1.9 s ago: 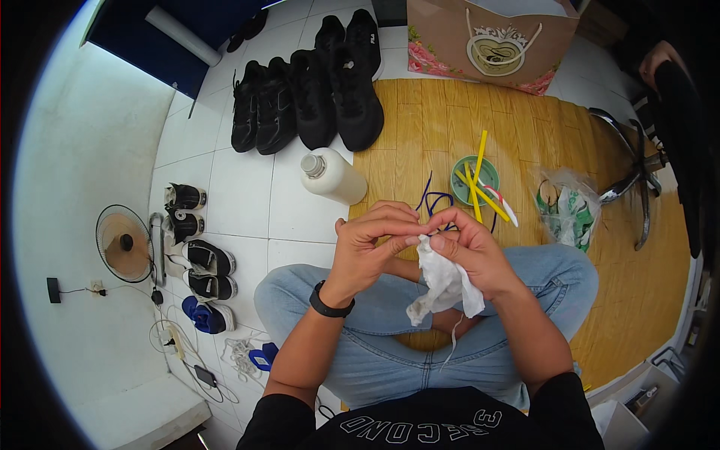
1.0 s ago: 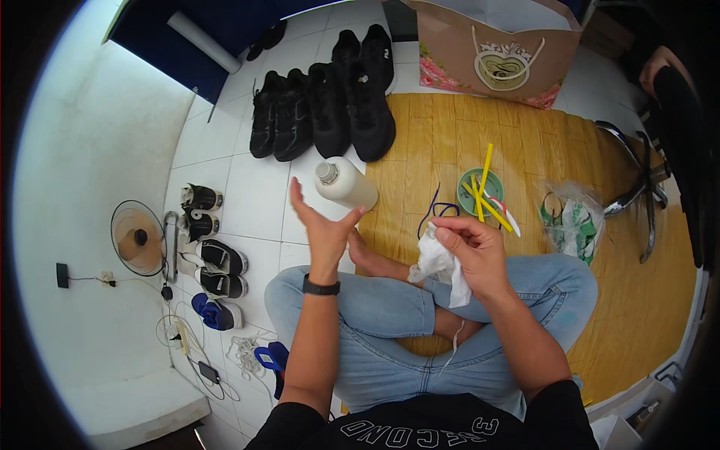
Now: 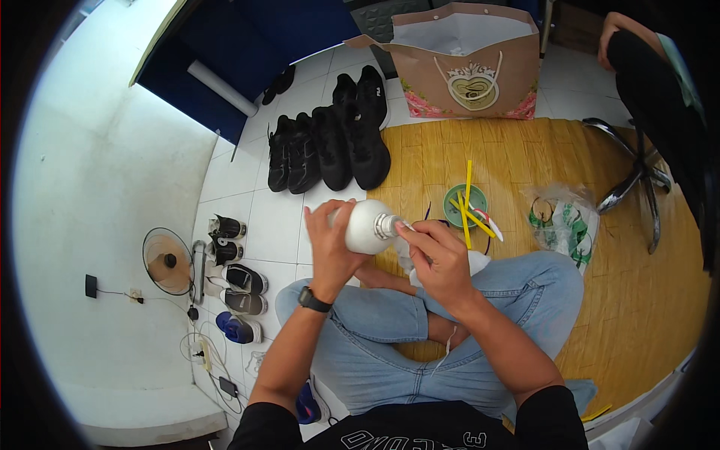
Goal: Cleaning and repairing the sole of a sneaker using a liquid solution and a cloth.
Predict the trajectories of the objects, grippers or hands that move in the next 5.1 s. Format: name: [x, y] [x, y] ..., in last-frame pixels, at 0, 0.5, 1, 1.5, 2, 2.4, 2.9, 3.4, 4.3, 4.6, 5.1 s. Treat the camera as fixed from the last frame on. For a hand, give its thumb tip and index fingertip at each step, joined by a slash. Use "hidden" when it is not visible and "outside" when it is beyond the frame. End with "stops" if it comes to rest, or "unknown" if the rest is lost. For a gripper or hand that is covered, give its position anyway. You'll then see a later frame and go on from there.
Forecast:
white cloth: [472, 262] [397, 266] [404, 260] [416, 266] [430, 234] [440, 240] [464, 238] [460, 245] [459, 267] [460, 296] [438, 307]
white plastic bottle: [366, 227] [329, 185] [348, 170] [341, 160] [393, 199] [372, 205] [379, 205] stops
blue sneaker with grey sole: [307, 405] [307, 405] [307, 405] [307, 405] [307, 405] [307, 405] [307, 405] [265, 380] [393, 329] [379, 347] [378, 352]
left hand: [373, 247]/[354, 202] [326, 212]/[369, 175] [333, 201]/[385, 167] [378, 183]/[405, 170] [399, 225]/[385, 180] [395, 224]/[362, 200] [322, 386]/[308, 377] [302, 393]/[298, 379] [414, 344]/[421, 314] [387, 358]/[398, 334] [409, 370]/[423, 350]
right hand: [411, 245]/[397, 225] [398, 241]/[398, 224] [404, 232]/[402, 218] [423, 227]/[419, 215] [434, 209]/[429, 196] [442, 211]/[439, 196] [464, 206]/[461, 194] [453, 220]/[450, 208] [461, 268]/[469, 249] [464, 274]/[468, 258] [442, 306]/[438, 291]

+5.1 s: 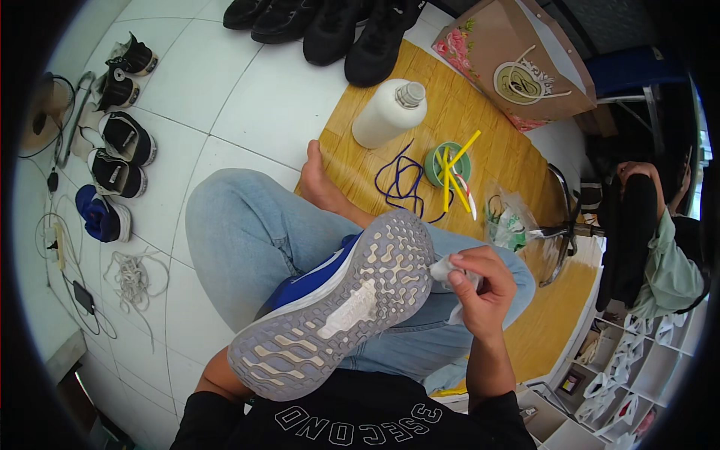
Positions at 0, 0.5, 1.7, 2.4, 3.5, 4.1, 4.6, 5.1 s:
white cloth: [448, 274] [448, 258] [462, 225] [504, 268] [487, 269] [474, 259] [344, 247] [488, 253]
blue sneaker with grey sole: [335, 306] [386, 298] [391, 338] stops
blue sneaker with grey sole: [103, 214] [103, 214] [81, 250] [328, 246] [296, 286] [282, 281] [278, 269] [306, 288]
left hand: [365, 332]/[389, 310] [384, 306]/[393, 279] [48, 314]/[47, 273] [224, 256]/[271, 221] [192, 298]/[248, 254] [179, 287]/[241, 252] [261, 353]/[150, 264] [317, 313]/[284, 239]
right hand: [451, 274]/[457, 258] [454, 240]/[455, 230] [481, 209]/[482, 195] [426, 278]/[437, 265] [369, 286]/[366, 272] [355, 267]/[359, 257] [322, 223]/[319, 209] [355, 274]/[352, 269]

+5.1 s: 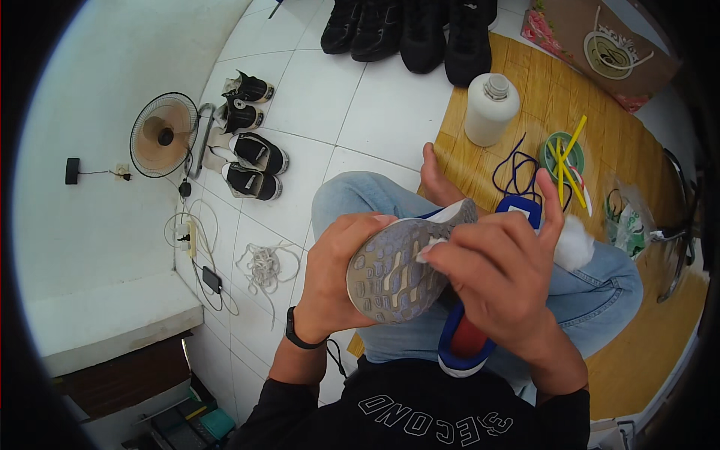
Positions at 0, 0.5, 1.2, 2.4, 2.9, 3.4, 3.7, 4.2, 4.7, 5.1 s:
white cloth: [573, 243] [576, 231] [592, 237] [584, 237] [570, 222] [573, 234] [575, 233] [582, 246] [578, 242] [569, 242]
blue sneaker with grey sole: [402, 265] [414, 268] [425, 266] [390, 299] [392, 297] [392, 297] [396, 297] [399, 297] [403, 293] [408, 295]
left hand: [416, 294]/[383, 221] [427, 296]/[404, 226] [435, 295]/[423, 220] [409, 328]/[365, 251] [406, 339]/[371, 248] [409, 337]/[375, 249] [413, 338]/[383, 249] [417, 324]/[391, 251] [420, 334]/[393, 248] [421, 323]/[400, 252]
right hand: [447, 257]/[440, 250] [439, 268]/[426, 280] [454, 286]/[449, 291] [439, 270]/[435, 270] [439, 276]/[432, 277] [440, 277]/[436, 278] [438, 284]/[438, 281] [443, 300]/[435, 297] [446, 315]/[431, 307] [447, 327]/[433, 315]

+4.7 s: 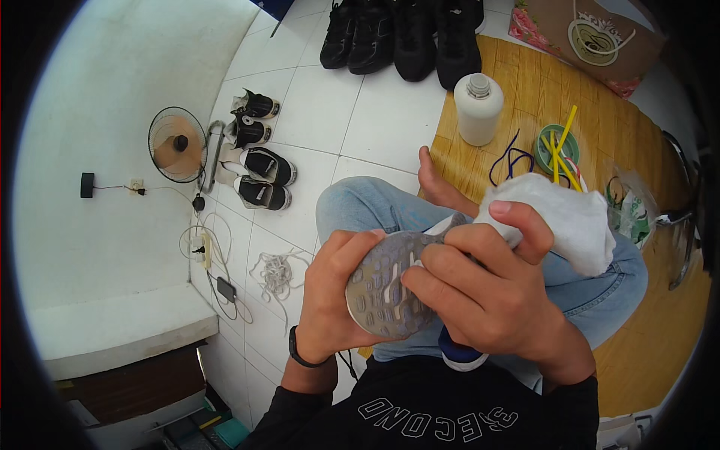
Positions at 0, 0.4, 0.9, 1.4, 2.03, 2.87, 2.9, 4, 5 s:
white cloth: [557, 219] [548, 220] [526, 253] [531, 247] [543, 248] [528, 231] [532, 235] [529, 230] [535, 243]
blue sneaker with grey sole: [394, 281] [398, 283] [399, 287] [403, 288] [345, 315] [362, 305] [362, 305] [347, 289] [351, 296]
left hand: [415, 324]/[379, 237] [414, 312]/[385, 240] [413, 315]/[383, 245] [415, 314]/[387, 243] [376, 366]/[314, 258] [394, 348]/[355, 249] [394, 347]/[356, 247] [372, 346]/[327, 244] [388, 350]/[332, 247]
right hand: [432, 298]/[415, 289] [434, 310]/[419, 298] [433, 335]/[420, 331] [435, 335]/[426, 333] [420, 314]/[407, 318] [397, 321]/[390, 324] [396, 325]/[389, 328] [408, 279]/[403, 268] [407, 274]/[402, 269]

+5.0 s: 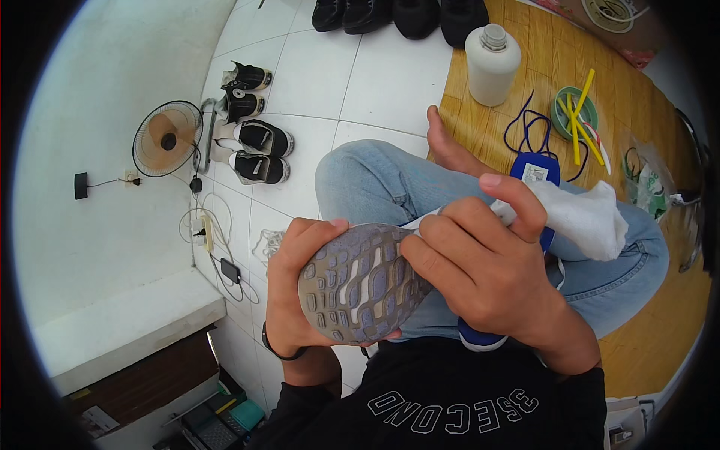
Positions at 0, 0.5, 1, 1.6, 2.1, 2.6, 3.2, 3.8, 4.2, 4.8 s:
white cloth: [574, 218] [567, 193] [560, 201] [557, 202] [564, 205] [561, 179] [558, 201] [578, 204] [536, 207] [543, 222]
blue sneaker with grey sole: [362, 281] [369, 284] [371, 276] [372, 279] [374, 279] [377, 280] [380, 280] [385, 268] [384, 272] [383, 274]
left hand: [405, 340]/[337, 224] [413, 332]/[351, 224] [409, 330]/[353, 216] [406, 332]/[359, 218] [409, 333]/[359, 219] [412, 332]/[368, 221] [418, 328]/[366, 220] [423, 320]/[374, 208] [418, 322]/[370, 212] [417, 320]/[364, 214]
right hand: [427, 252]/[421, 246] [428, 261]/[422, 262] [432, 269]/[423, 270] [431, 278]/[419, 277] [428, 257]/[427, 254] [437, 274]/[425, 271] [427, 290]/[426, 283] [440, 296]/[427, 289] [433, 309]/[427, 301] [431, 306]/[419, 301]

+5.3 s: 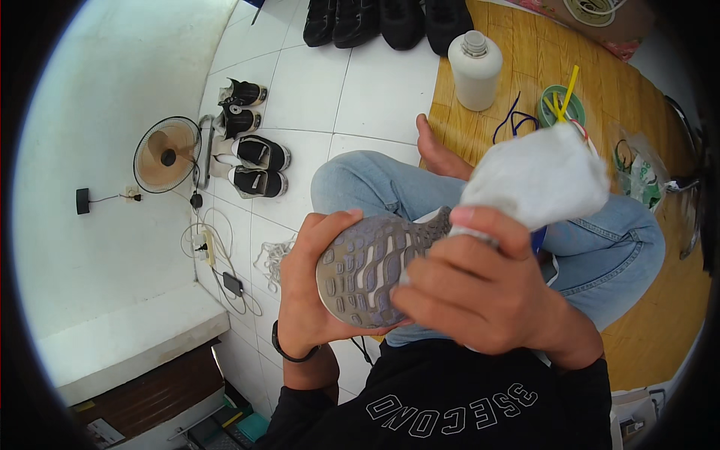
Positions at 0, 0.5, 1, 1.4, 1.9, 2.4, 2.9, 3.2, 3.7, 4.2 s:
white cloth: [534, 180] [533, 187] [533, 184] [543, 191] [551, 205] [546, 179] [557, 210] [552, 220] [559, 213] [556, 215]
blue sneaker with grey sole: [374, 270] [366, 276] [370, 285] [371, 289] [367, 286] [384, 287] [376, 282] stops
left hand: [409, 324]/[355, 221] [392, 333]/[328, 224] [404, 345]/[341, 238] [405, 341]/[337, 241] [404, 348]/[331, 241] [410, 340]/[360, 240] [412, 337]/[343, 237] [411, 336]/[342, 230] [413, 342]/[350, 235] [412, 340]/[346, 237]
right hand: [425, 307]/[410, 302] [427, 252]/[423, 246] [426, 258]/[423, 252] [427, 258]/[426, 255] [428, 256]/[425, 255] [437, 250]/[443, 243] [432, 255]/[432, 249] [435, 267]/[437, 261] [437, 269]/[434, 265] [430, 274]/[428, 268]

